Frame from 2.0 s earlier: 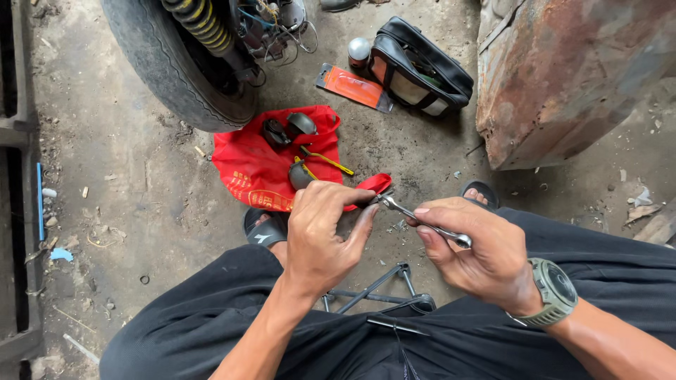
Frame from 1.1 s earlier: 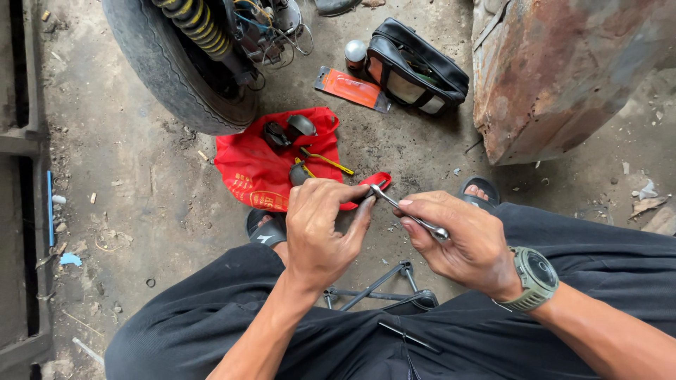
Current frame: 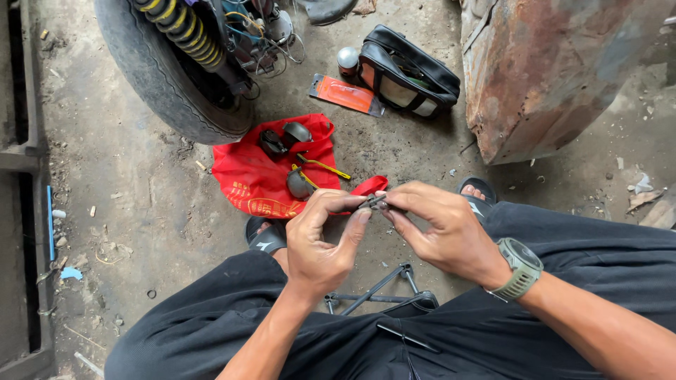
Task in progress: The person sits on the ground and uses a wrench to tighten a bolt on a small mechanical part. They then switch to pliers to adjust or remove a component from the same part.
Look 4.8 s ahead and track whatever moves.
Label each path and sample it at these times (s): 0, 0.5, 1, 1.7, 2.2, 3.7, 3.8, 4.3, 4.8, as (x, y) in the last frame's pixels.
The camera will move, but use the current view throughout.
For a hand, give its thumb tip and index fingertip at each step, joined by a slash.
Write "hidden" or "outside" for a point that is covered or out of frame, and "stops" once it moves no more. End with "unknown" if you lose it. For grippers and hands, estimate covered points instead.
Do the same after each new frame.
silver combination wrench: (387, 198) (398, 188) (412, 185) (395, 214) (386, 212) (430, 187) (428, 189) (423, 192) (421, 208)
small dark mechanical part with bolt: (367, 204) (386, 225) (379, 223) (352, 202) (347, 204) (373, 226) (376, 229) stops
left hand: (366, 211)/(362, 202) (388, 230)/(386, 220) (388, 224)/(386, 215) (358, 201)/(353, 195) (354, 203)/(349, 197) (374, 224)/(377, 220) (377, 227)/(381, 223) (378, 229)/(385, 231) (372, 227)/(381, 224)
right hand: (390, 212)/(376, 204) (407, 191)/(390, 174) (410, 192)/(431, 171) (402, 225)/(402, 216) (391, 221)/(391, 212) (450, 175)/(431, 177) (443, 174)/(427, 182) (436, 172)/(421, 185) (431, 200)/(419, 206)

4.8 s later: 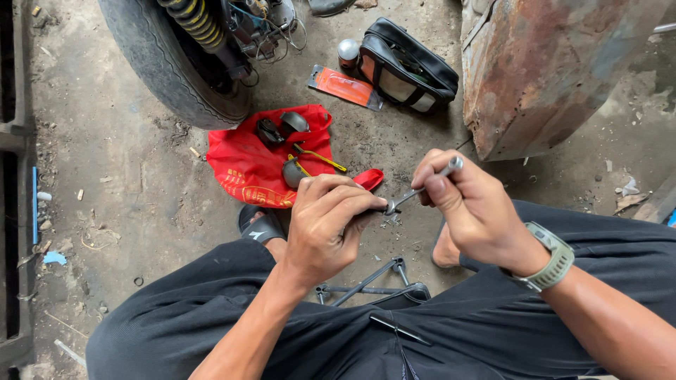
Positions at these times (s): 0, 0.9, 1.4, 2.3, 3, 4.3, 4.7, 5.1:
silver combination wrench: (421, 187) (431, 174) (420, 181) (406, 236) (427, 179) (436, 217) (432, 179) (427, 186)
right hand: (432, 179)/(419, 185) (447, 153)/(428, 167) (430, 157)/(410, 171) (400, 255)/(395, 241) (438, 157)/(421, 172) (441, 227)/(428, 219) (446, 159)/(428, 175) (443, 167)/(425, 184)

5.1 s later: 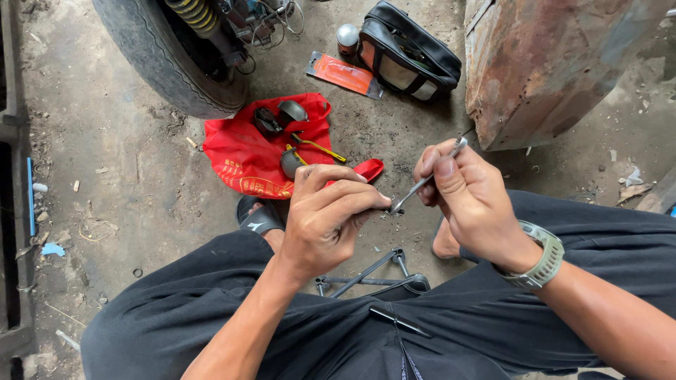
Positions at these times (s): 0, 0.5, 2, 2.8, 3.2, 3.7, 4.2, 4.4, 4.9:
silver combination wrench: (428, 177) (412, 228) (428, 177) (441, 197) (429, 170) (425, 186) (414, 236) (446, 185) (428, 177)
right hand: (445, 157)/(425, 176) (408, 246)/(401, 228) (446, 159)/(426, 175) (459, 193)/(438, 196) (443, 151)/(427, 166) (441, 171)/(421, 185) (410, 262)/(406, 243) (465, 176)/(441, 184) (446, 159)/(427, 175)

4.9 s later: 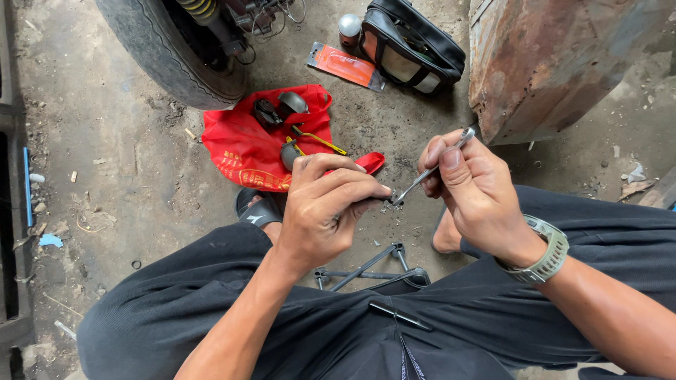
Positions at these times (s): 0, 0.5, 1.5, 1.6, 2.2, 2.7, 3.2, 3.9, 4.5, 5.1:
silver combination wrench: (432, 169) (420, 209) (431, 166) (427, 168) (412, 225) (441, 162) (432, 173) (450, 180) (429, 166) (432, 178)
right hand: (450, 151)/(430, 167) (422, 223)/(409, 211) (448, 145)/(429, 161) (439, 146)/(419, 162) (407, 245)/(402, 229) (459, 144)/(445, 156) (446, 157)/(430, 168) (469, 176)/(452, 175) (442, 146)/(431, 162) (449, 164)/(433, 173)

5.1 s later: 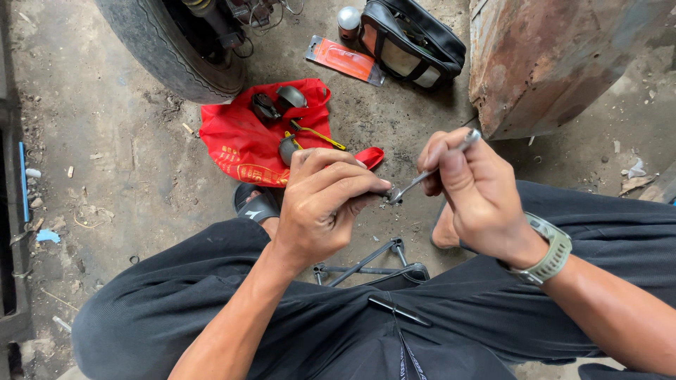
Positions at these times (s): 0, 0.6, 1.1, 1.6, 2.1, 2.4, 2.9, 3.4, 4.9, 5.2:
silver combination wrench: (432, 170) (444, 208) (435, 158) (431, 163) (411, 226) (456, 184) (437, 161) (432, 186) (417, 211) (441, 207)
small dark mechanical part with bolt: (378, 193) (375, 189) (380, 193) (381, 194) (373, 189) (377, 191) (381, 194) (376, 191) (372, 186) (370, 182)
left hand: (379, 188)/(386, 187) (379, 188)/(382, 181) (379, 186)/(387, 189) (380, 187)/(389, 190) (381, 191)/(383, 181) (381, 186)/(385, 186) (380, 187)/(387, 190) (379, 188)/(385, 184) (379, 187)/(381, 180) (375, 183)/(373, 175)
right hand: (449, 155)/(433, 165) (447, 224)/(435, 211) (451, 139)/(436, 151) (446, 145)/(432, 159) (411, 255)/(403, 228) (473, 188)/(452, 183) (455, 142)/(438, 153) (448, 186)/(428, 184) (421, 231)/(408, 214) (441, 230)/(431, 210)

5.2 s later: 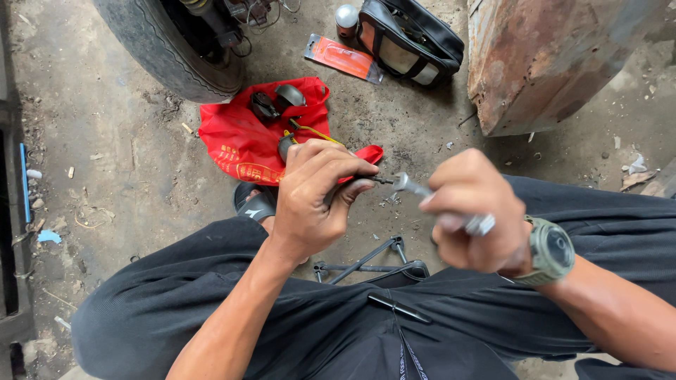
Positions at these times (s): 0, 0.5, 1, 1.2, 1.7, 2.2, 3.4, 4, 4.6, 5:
silver combination wrench: (438, 202) (433, 154) (427, 187) (406, 219) (440, 152) (428, 178) (429, 158) (435, 195) (432, 154) (432, 163)
small dark mechanical part with bolt: (368, 177) (378, 189) (373, 185) (370, 182) (375, 184) (371, 183) (374, 185) (370, 180) (377, 185) (376, 184)
left hand: (372, 178)/(370, 170) (378, 183)/(385, 184) (378, 185)/(381, 178) (379, 182)/(381, 175) (374, 178)/(384, 178) (376, 182)/(381, 176) (375, 180)/(385, 180) (376, 181)/(379, 174) (376, 180)/(385, 182) (376, 181)/(385, 177)
right hand: (439, 224)/(428, 204) (449, 135)/(435, 147) (438, 195)/(418, 190) (405, 242)/(398, 221) (460, 134)/(443, 145) (442, 178)/(427, 175) (446, 141)/(430, 151) (440, 208)/(424, 196) (448, 134)/(432, 147) (448, 149)/(431, 158)

